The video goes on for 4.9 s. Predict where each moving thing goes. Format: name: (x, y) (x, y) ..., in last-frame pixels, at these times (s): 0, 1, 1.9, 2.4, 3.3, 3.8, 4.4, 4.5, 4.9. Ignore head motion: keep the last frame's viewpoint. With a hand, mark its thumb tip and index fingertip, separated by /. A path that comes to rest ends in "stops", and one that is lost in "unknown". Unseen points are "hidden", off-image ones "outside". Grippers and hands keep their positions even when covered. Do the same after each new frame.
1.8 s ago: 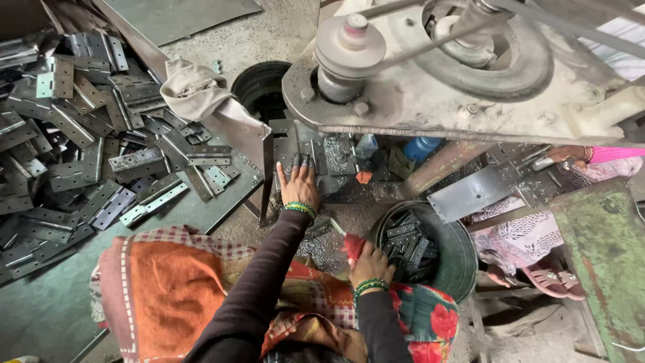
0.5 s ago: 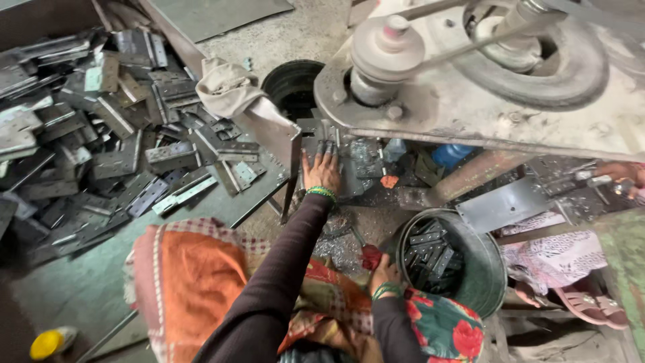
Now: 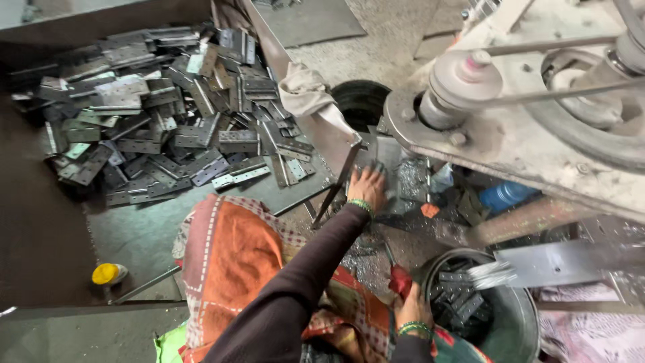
lever with red cloth-wrapped handle: (399, 279) (396, 279) (397, 278) (404, 267) (402, 270) (396, 277) (395, 277) (402, 270) (396, 278)
steel hinge: (247, 170) (252, 170) (382, 192) (381, 183) (381, 185) (378, 186) (379, 186) (380, 183) (377, 179)
left hand: (388, 195)/(387, 169) (265, 169)/(268, 163) (385, 212)/(378, 182) (388, 206)/(379, 174) (385, 210)/(379, 182) (379, 205)/(379, 182) (377, 204)/(380, 182) (376, 202)/(380, 183) (375, 194)/(382, 173)
right hand: (397, 293)/(415, 278) (394, 293)/(411, 280) (393, 295)/(411, 280) (399, 281)/(419, 270) (397, 279)/(420, 276) (389, 285)/(411, 281) (395, 289)/(411, 277) (399, 285)/(417, 275) (396, 289)/(411, 273)

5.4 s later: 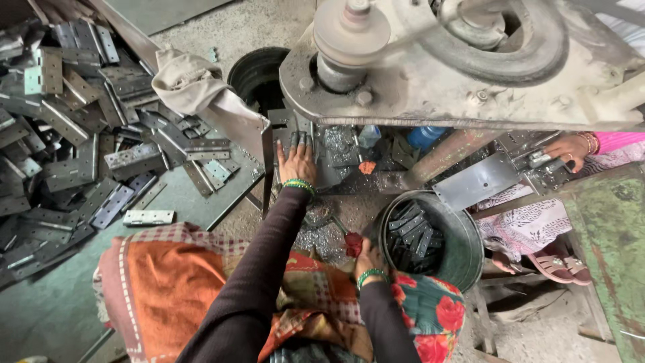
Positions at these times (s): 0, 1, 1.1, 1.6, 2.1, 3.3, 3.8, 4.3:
steel hinge: (305, 144) (313, 163) (313, 173) (315, 158) (313, 178) (309, 159) (308, 153) (307, 144)
left hand: (306, 159)/(308, 139) (328, 194)/(312, 165) (319, 198)/(313, 174) (315, 168)/(312, 152) (320, 191)/(315, 168) (314, 179)/(310, 163) (312, 169)/(312, 153) (306, 165)/(309, 142)

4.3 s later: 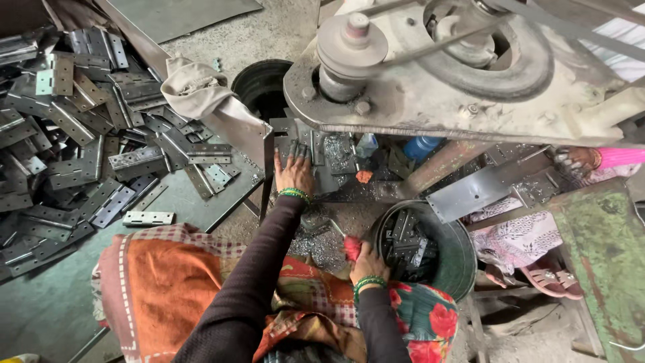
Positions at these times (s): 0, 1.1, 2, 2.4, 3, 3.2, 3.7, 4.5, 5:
steel hinge: (306, 151) (306, 147) (291, 181) hidden hidden hidden hidden hidden hidden
steel hinge: (210, 154) (210, 154) (210, 154) (210, 154) (210, 153) (211, 165) (222, 177) (318, 179) (309, 168)
left hand: (305, 172)/(308, 149) (306, 161)/(308, 143) (296, 206)/(302, 187) (211, 170)/(201, 143) (201, 165)/(200, 161) (195, 169)/(192, 162) (213, 185)/(220, 168) (318, 204)/(324, 180) (319, 191)/(308, 166)

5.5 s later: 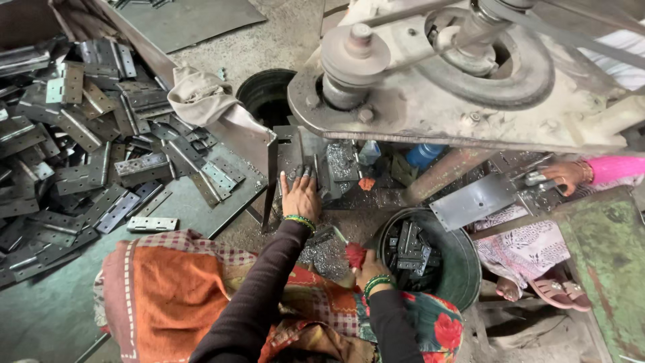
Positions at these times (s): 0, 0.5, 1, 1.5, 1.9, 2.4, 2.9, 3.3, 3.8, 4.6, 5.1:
steel hinge: (310, 173) (310, 175) (310, 164) (310, 159) (311, 153) (313, 167) (317, 190) (317, 184) (311, 175) (309, 176) (311, 167)
left hand: (311, 192)/(310, 173) (312, 196)/(311, 179) (310, 181)/(311, 165) (306, 171)/(311, 153) (307, 162)/(310, 147) (325, 186)/(311, 160) (312, 196)/(318, 185) (332, 200)/(330, 185) (318, 194)/(312, 176) (314, 195)/(311, 179) (312, 182)/(311, 165)

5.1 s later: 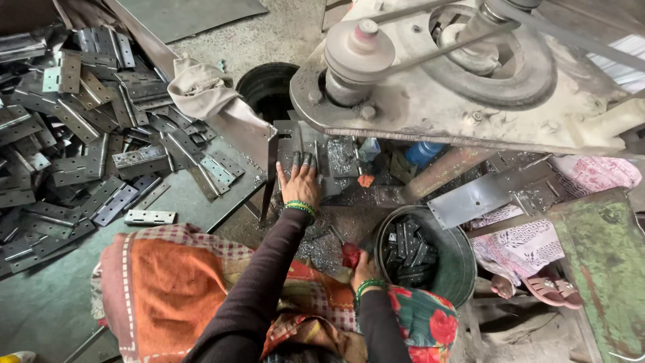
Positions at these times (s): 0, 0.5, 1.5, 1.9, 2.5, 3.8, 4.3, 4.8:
steel hinge: (310, 163) (309, 158) (306, 155) (297, 180) hidden hidden hidden hidden
steel hinge: (214, 175) (214, 175) (214, 175) (214, 175) (212, 173) (234, 186) (315, 183) (311, 174)
left hand: (312, 178)/(311, 160) (309, 177)/(310, 158) (307, 178)/(312, 154) (307, 200)/(308, 181) (234, 176)/(216, 151) (231, 188)/(232, 171) (324, 209)/(325, 180) (321, 195)/(311, 174)

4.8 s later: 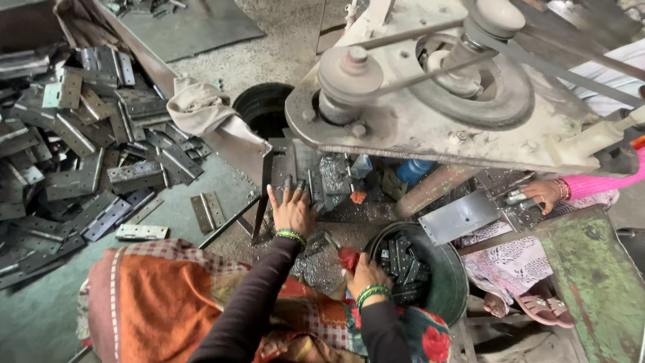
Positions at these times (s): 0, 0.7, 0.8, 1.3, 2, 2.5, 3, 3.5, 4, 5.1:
steel hinge: (304, 190) (304, 187) (303, 187) (304, 178) (303, 166) (304, 163) (304, 191) (310, 189) (302, 192) (302, 188)
left hand: (314, 210)/(305, 190) (307, 202)/(304, 187) (305, 201)/(304, 187) (305, 192)/(306, 178) (300, 184)/(304, 167) (302, 170)/(305, 162) (315, 214)/(307, 187) (310, 199)/(312, 189) (302, 209)/(304, 187) (304, 203)/(304, 191)
right hand: (348, 275)/(365, 261) (345, 277)/(359, 263) (346, 281)/(356, 264) (342, 276)/(358, 259) (344, 283)/(355, 261) (345, 281)/(354, 262) (350, 282)/(358, 258) (342, 285)/(352, 262) (344, 281)/(357, 262) (347, 283)/(358, 259)

